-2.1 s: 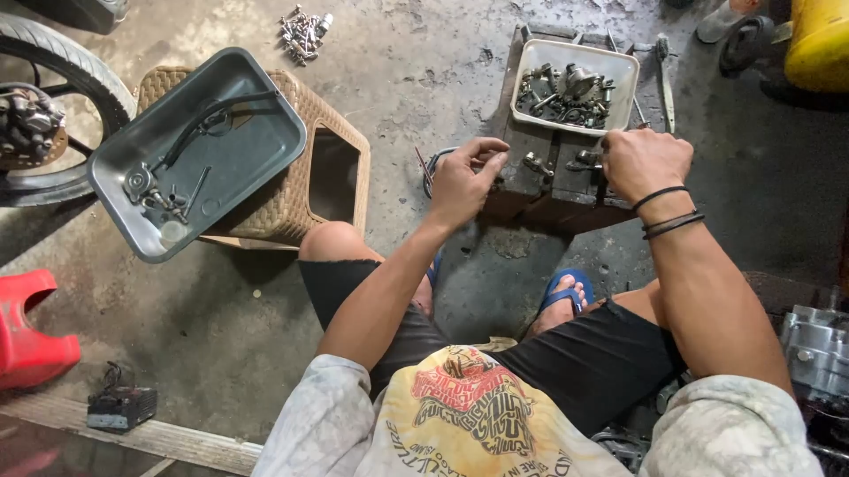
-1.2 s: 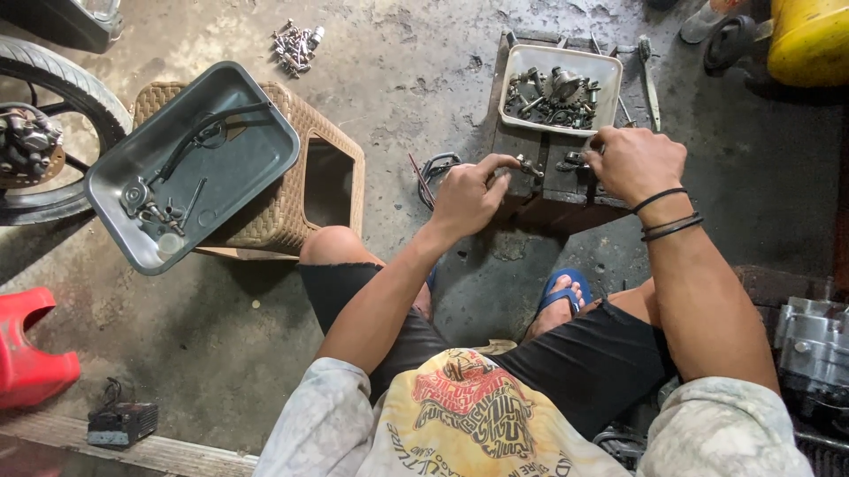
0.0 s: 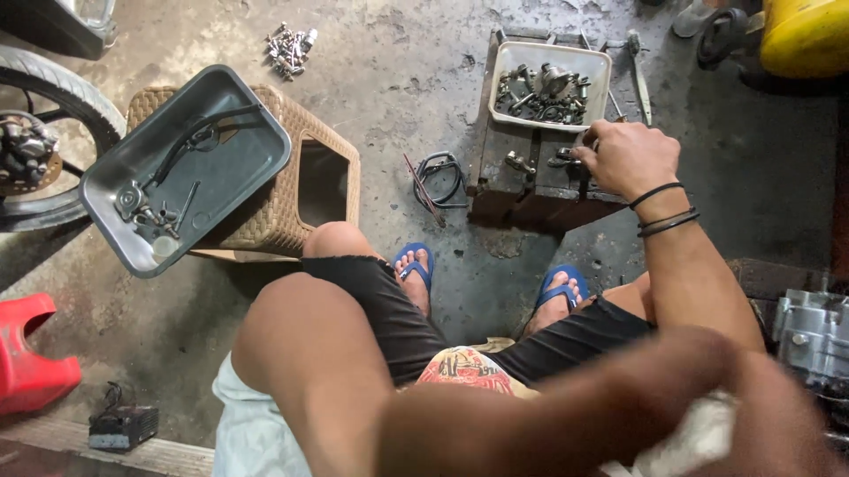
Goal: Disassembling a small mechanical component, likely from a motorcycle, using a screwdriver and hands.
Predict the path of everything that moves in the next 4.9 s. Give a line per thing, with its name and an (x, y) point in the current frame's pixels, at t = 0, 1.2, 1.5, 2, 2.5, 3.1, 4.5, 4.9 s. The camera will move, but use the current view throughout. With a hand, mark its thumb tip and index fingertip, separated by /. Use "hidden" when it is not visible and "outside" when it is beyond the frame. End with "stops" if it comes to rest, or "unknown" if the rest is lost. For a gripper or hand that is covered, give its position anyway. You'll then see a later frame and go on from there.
tan woven plastic stool: (263, 180) (263, 180) (263, 180) (263, 180) (263, 180) (274, 173) (243, 198) (244, 197)
gray metal tray with parts: (186, 171) (186, 171) (186, 171) (186, 171) (186, 171) (193, 148) (143, 183) (146, 181)
left hand: (642, 338)/(699, 359) (436, 76)/(438, 54) (443, 79)/(445, 54) (447, 78)/(448, 51) (350, 128)/(343, 108) (247, 217)/(235, 229) (159, 247)/(167, 239) (160, 245)/(172, 238)
right hand: (582, 151)/(604, 144) (565, 154)/(577, 147) (563, 150)/(572, 137) (543, 138)/(545, 127) (506, 128)/(509, 114) (470, 144)/(470, 127) (498, 140)/(497, 124) (515, 135)/(514, 118)

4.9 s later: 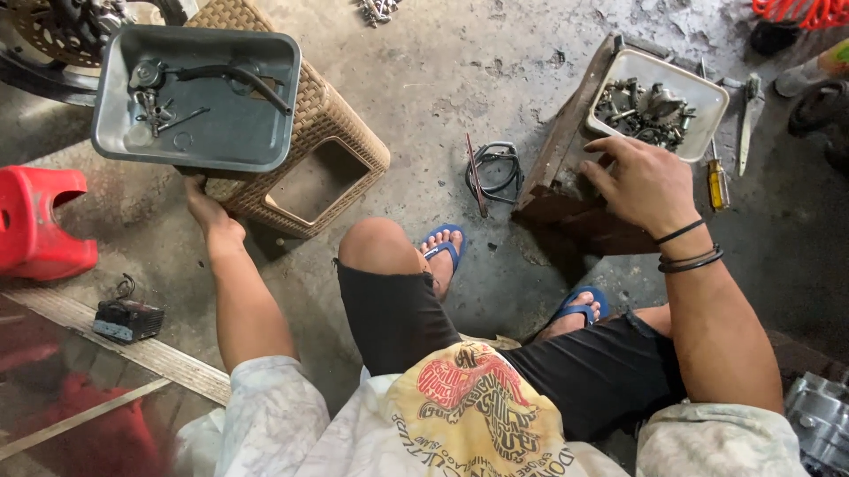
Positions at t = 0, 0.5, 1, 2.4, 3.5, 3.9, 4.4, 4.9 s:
tan woven plastic stool: (289, 139) (309, 134) (334, 136) (374, 120) stops
gray metal tray with parts: (198, 97) (240, 93) (274, 96) (304, 88) stops
left hand: (197, 167)/(209, 161) (261, 185)/(253, 174) (303, 186)/(284, 186) (631, 129)/(610, 126) (592, 124)/(596, 102) (586, 123)/(595, 101) (608, 119)/(616, 97) (630, 106)/(633, 96)
right hand: (591, 169)/(595, 151) (604, 147)/(617, 129) (632, 115)/(643, 101) (696, 182)/(703, 165) (680, 163)/(684, 150) (642, 127)/(651, 128) (662, 120)/(666, 118) (664, 123)/(662, 113)

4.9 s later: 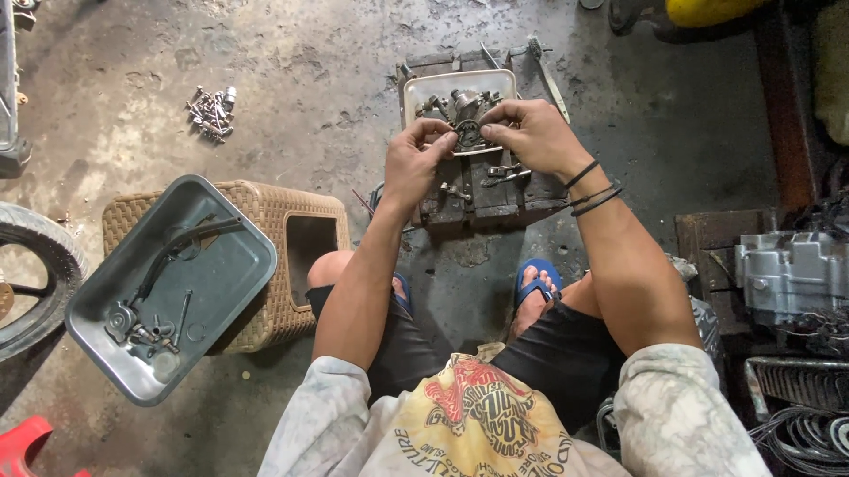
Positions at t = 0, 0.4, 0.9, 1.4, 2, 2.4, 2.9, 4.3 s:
small metal cam chain tensioner: (464, 105) (464, 105) (464, 105) (464, 105) (464, 105) (463, 104) (458, 107) (483, 120)
left hand: (453, 139)/(451, 129) (452, 138)/(449, 133) (442, 126)/(446, 123) (421, 118)/(422, 116) (447, 126)/(447, 108) (464, 125)/(463, 102) (462, 122)/(461, 109) (476, 131)/(475, 108)
right hand: (489, 135)/(484, 126) (485, 139)/(483, 130) (491, 130)/(488, 122) (517, 117)/(514, 114) (518, 114)/(518, 113) (514, 129)/(511, 121) (513, 130)/(511, 118) (502, 126)/(495, 110)

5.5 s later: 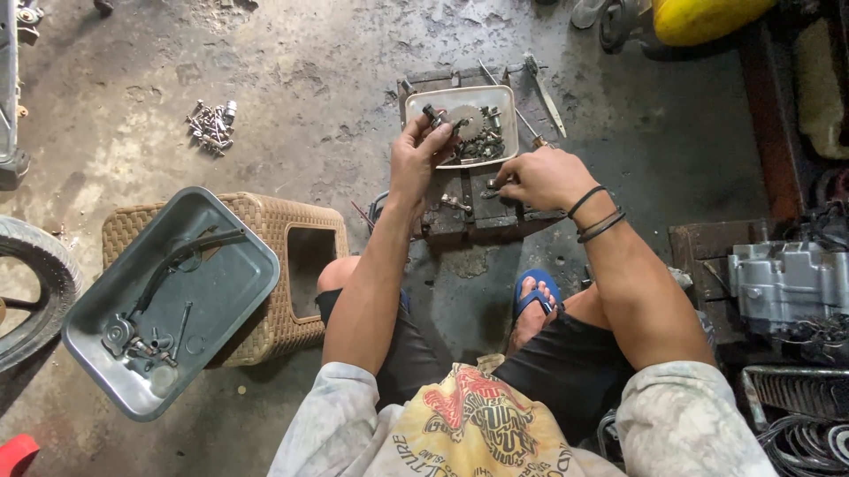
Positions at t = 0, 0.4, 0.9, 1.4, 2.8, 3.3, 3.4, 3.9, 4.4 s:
small metal cam chain tensioner: (438, 122) (440, 123) (441, 124) (466, 138) (493, 156) stops
thin metal pin tool: hidden (497, 194) (501, 192) (540, 172) (522, 155) (522, 155) (521, 154) (527, 148) (539, 146)
left hand: (449, 128)/(444, 113) (446, 128)/(443, 114) (456, 131)/(450, 120) (477, 146)/(469, 121) (507, 175)/(493, 146) (506, 172)/(490, 142) (504, 172)/(491, 144) (502, 173)/(491, 143) (496, 170)/(491, 140)
right hand: (505, 190)/(506, 187) (513, 196)/(516, 183) (519, 187)/(515, 175) (548, 182)/(537, 173) (521, 155)/(522, 154) (523, 158)/(523, 154) (522, 158)/(521, 152) (530, 154)/(531, 146) (544, 151)/(543, 144)

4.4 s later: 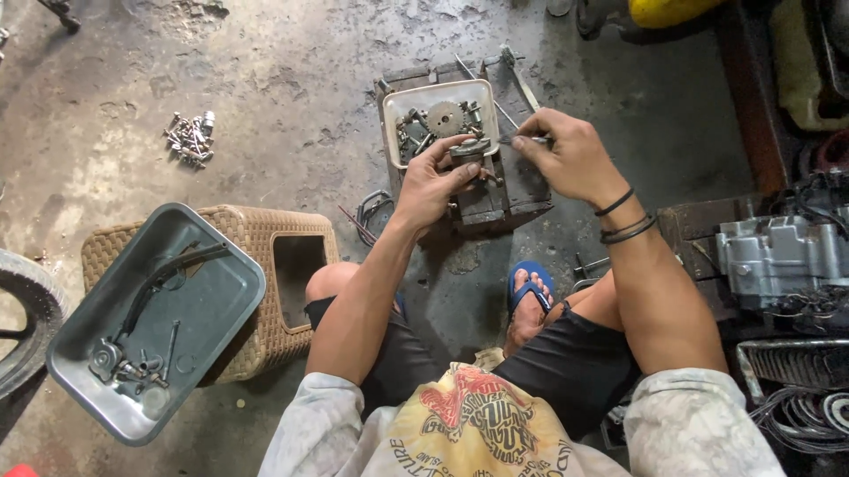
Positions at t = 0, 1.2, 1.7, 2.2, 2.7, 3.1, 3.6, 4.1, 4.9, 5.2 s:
small metal cam chain tensioner: (468, 151) (481, 155) (486, 156) (480, 152) (481, 155) (476, 152) (469, 151) (466, 144) (453, 132) (457, 131)
yellow-handled screwdriver: (507, 117) (507, 117) (507, 117) (507, 117) (507, 117) (507, 117) (507, 117) (511, 120) (576, 106) (614, 180)
thin metal pin tool: (517, 140) (517, 146) (507, 153) (508, 152) (525, 138) (533, 132) (513, 159) (495, 182) stops
left hand: (477, 167)/(470, 136) (486, 178)/(481, 139) (487, 177)/(478, 143) (483, 172)/(469, 141) (486, 177)/(471, 143) (485, 174)/(469, 135) (478, 169)/(461, 131) (478, 162)/(453, 126) (463, 156)/(446, 118) (473, 148)/(450, 115)
right hand: (523, 145)/(522, 137) (519, 149)/(520, 144) (511, 158)/(514, 149) (504, 159)/(506, 151) (529, 145)/(530, 138) (533, 138)/(539, 130) (480, 190)/(489, 181) (523, 139)/(534, 117) (594, 129)/(593, 132) (622, 193)/(616, 189)

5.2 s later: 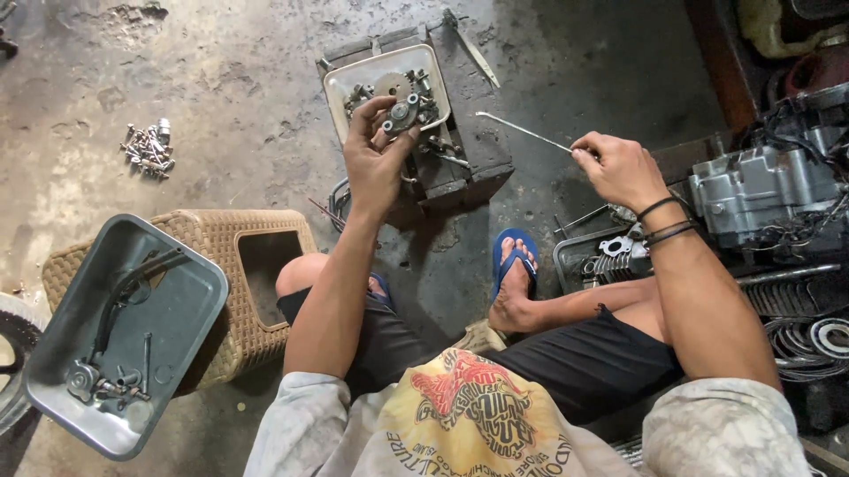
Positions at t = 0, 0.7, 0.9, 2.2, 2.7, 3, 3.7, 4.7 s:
small metal cam chain tensioner: (401, 114) (395, 113) (395, 114) (481, 148) (491, 145) (485, 143) (471, 162) (453, 146)
yellow-handled screwdriver: (557, 144) (554, 139) (548, 140) hidden (609, 168) (600, 167) (612, 166) (609, 168)
left hand: (420, 129)/(391, 97) (413, 128)/(385, 98) (414, 128)/(386, 96) (481, 167)/(479, 137) (490, 161)/(488, 130) (489, 159)/(481, 128) (472, 176)/(471, 147) (451, 158)/(454, 128)
right hand: (584, 157)/(578, 153) (579, 143)/(578, 143) (575, 147)/(574, 145) (607, 116)/(595, 108) (536, 149)/(534, 146) (529, 148)/(527, 145) (538, 140)/(535, 139) (537, 142)/(533, 138)

